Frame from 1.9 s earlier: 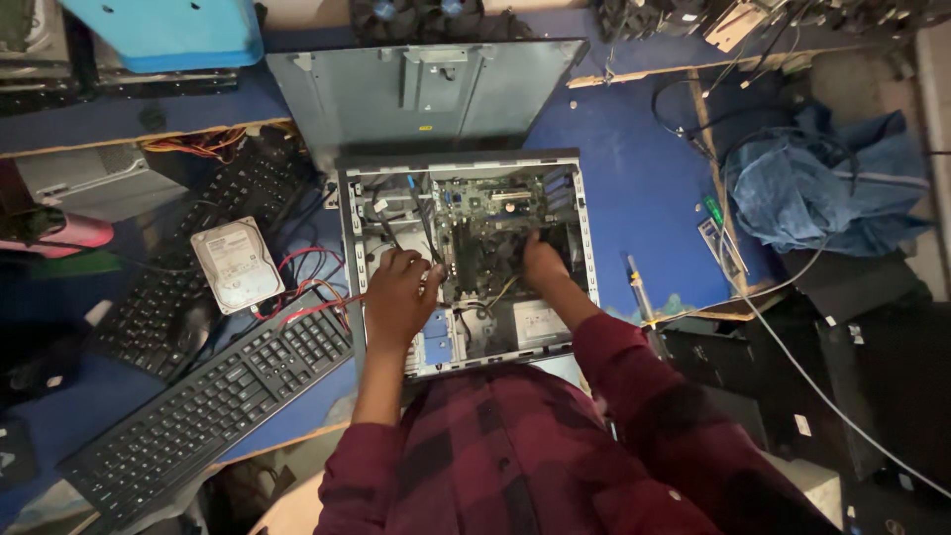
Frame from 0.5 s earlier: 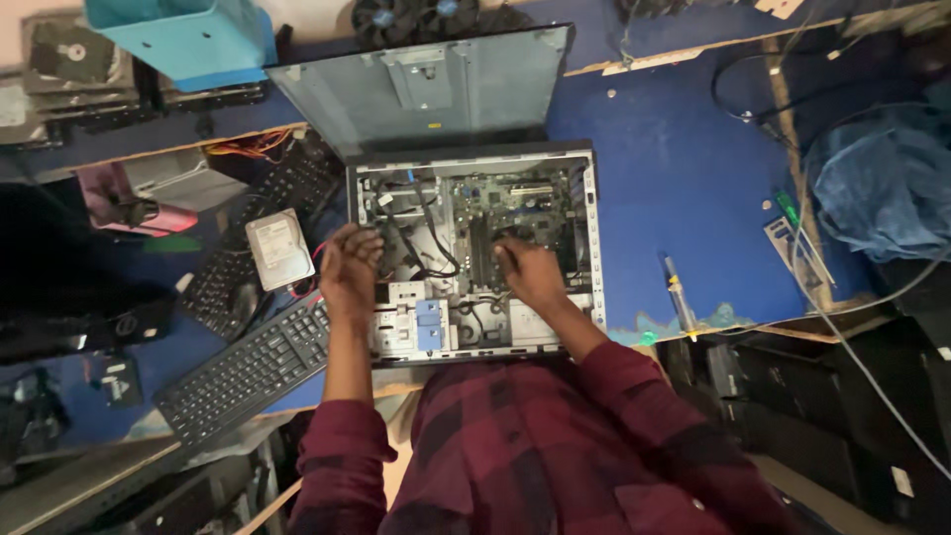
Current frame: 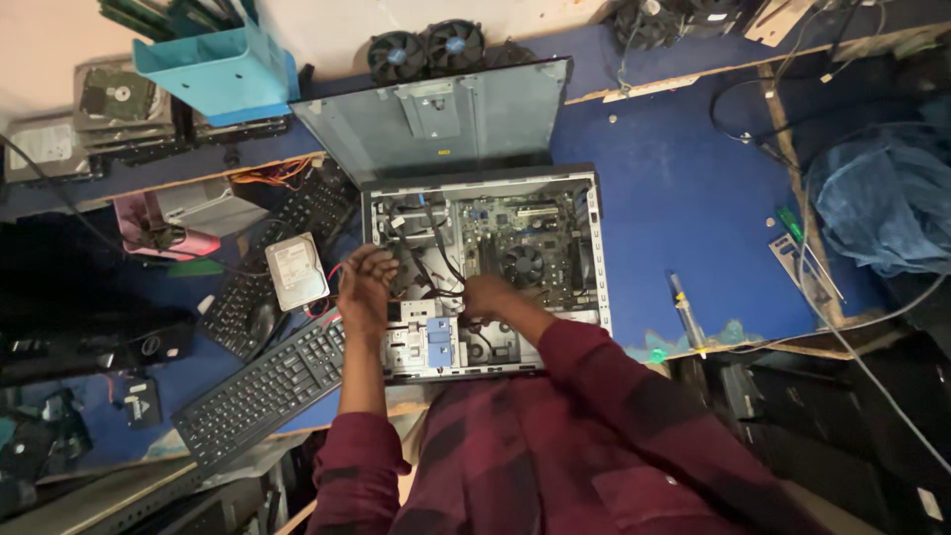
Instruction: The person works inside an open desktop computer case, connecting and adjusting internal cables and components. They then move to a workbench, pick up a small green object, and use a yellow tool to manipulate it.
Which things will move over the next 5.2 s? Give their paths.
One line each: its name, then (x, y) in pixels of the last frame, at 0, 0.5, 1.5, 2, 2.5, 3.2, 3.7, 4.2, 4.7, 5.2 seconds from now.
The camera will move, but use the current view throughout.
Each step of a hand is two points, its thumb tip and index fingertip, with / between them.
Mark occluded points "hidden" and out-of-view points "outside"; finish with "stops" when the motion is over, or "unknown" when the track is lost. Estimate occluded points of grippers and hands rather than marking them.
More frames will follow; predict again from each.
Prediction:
yellow and black power cable: (513, 310) (517, 304) (487, 305) (488, 302) (485, 306) (504, 306) (520, 307) hidden hidden hidden
left hand: (342, 263)/(371, 247) (344, 262)/(376, 246) (348, 259)/(380, 245) (345, 258)/(378, 246) (346, 259)/(379, 246) (347, 261)/(379, 246) (423, 272)/(425, 267) (397, 301)/(393, 298) (410, 303)/(398, 299) (413, 306)/(400, 299)
right hand: (464, 314)/(476, 313) (518, 293)/(512, 281) (478, 273)/(465, 266) (478, 277)/(470, 263) (473, 278)/(468, 265) (474, 272)/(469, 268) (521, 270)/(523, 261) (478, 318)/(471, 315) (498, 304)/(495, 302) (492, 320)/(482, 322)

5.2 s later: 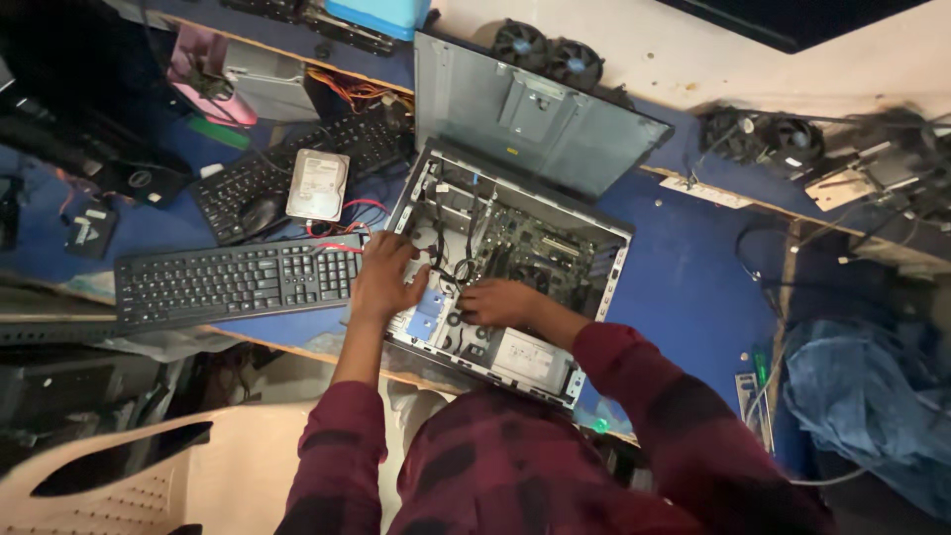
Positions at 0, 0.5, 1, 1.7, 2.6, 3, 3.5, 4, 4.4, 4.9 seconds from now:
right hand: (480, 319)/(470, 317) (478, 316)/(467, 308) (470, 316)/(463, 305) (469, 314)/(464, 308) (468, 314)/(464, 307) (464, 304)/(466, 304) (473, 317)/(468, 309) stops

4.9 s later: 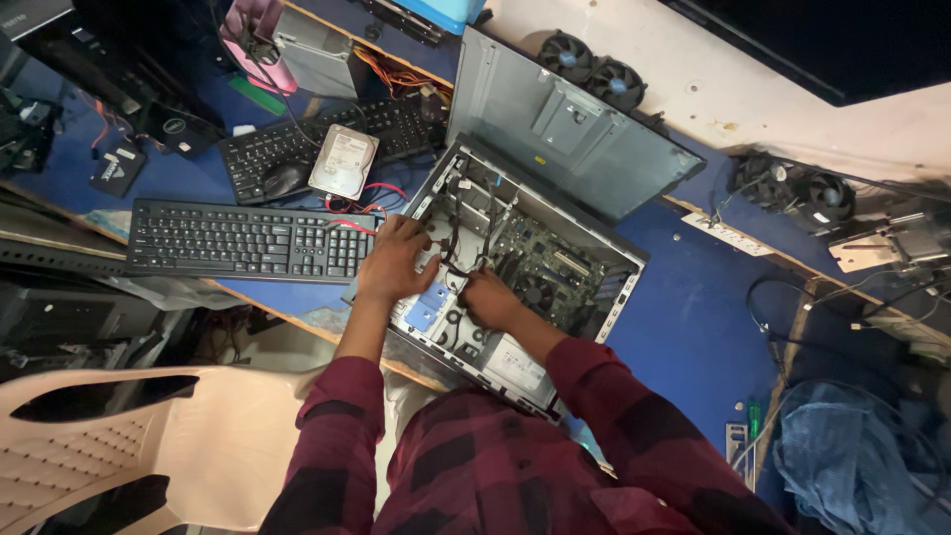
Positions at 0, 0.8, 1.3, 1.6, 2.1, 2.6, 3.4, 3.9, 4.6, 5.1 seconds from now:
red SATA cable: (360, 227) (361, 227) (352, 215) (352, 213) (389, 220) (398, 223) (390, 216) (401, 212) (381, 191) (362, 204)
yellow and black power cable: hidden hidden (503, 319) (487, 320) (492, 316) (506, 322) (518, 291) (518, 291) (518, 291) (519, 308)
left hand: (437, 258)/(427, 247) (437, 260)/(427, 249) (406, 240)/(413, 223) (399, 232)/(406, 221) (393, 231)/(400, 213) (400, 223)/(386, 224) (369, 205)/(376, 217) (373, 199)/(374, 203) (429, 218)/(431, 211) (446, 222)/(445, 216)
right hand: (470, 312)/(467, 309) (471, 309)/(471, 305) (524, 262)/(520, 249) (494, 282)/(493, 257) (516, 280)/(515, 261) (553, 276)/(555, 269) (442, 434)/(434, 413) (509, 262)/(505, 259) (488, 256)/(485, 255) (534, 308)/(533, 305)

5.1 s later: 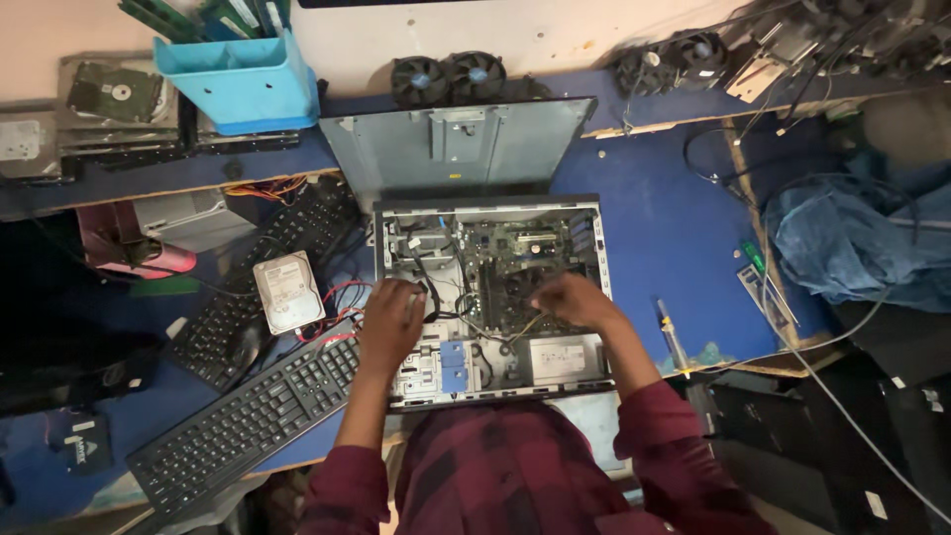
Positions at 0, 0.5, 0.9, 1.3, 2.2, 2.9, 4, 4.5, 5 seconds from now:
thin dark cable with connector: (478, 328) (478, 328) (475, 326) (477, 326) (481, 323) (481, 321) (465, 296) stops
right hand: (538, 305)/(535, 302) (517, 290)/(506, 286) (500, 280)/(493, 273) (504, 281)/(499, 270) (511, 267)/(516, 261) (507, 269)/(514, 258) (492, 245)/(498, 231) (456, 274)/(473, 259) (451, 276)/(453, 278)

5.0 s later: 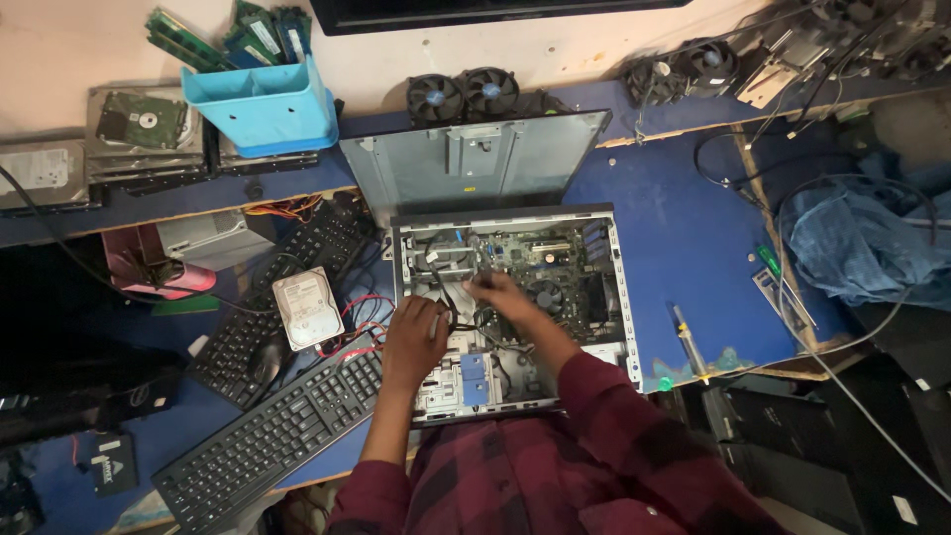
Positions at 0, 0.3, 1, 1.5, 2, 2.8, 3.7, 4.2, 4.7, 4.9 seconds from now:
thin dark cable with connector: (481, 309) (489, 308) (498, 301) (501, 297) stops
right hand: (467, 287)/(470, 288) (495, 286)/(478, 273) (530, 235)/(536, 234) (529, 238)/(534, 233) (528, 233)/(539, 233) (526, 240)/(530, 236) (527, 239)/(535, 237) (526, 232)/(536, 236) (524, 235)/(544, 235) (524, 229)/(534, 235)

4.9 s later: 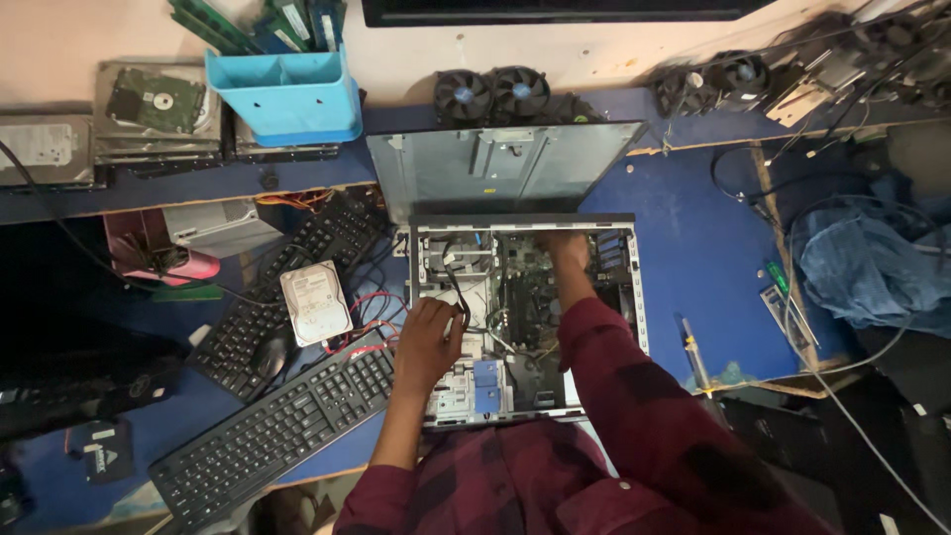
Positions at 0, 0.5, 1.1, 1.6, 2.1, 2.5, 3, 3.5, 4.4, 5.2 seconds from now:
right hand: (538, 233)/(547, 239) (536, 241)/(554, 241) (537, 241)/(559, 236) (539, 238)/(559, 239) (514, 245)/(510, 237) (508, 239)/(511, 239) (513, 232)/(504, 233) (499, 236)/(503, 243) (506, 242)/(505, 244) (499, 244)/(505, 251)

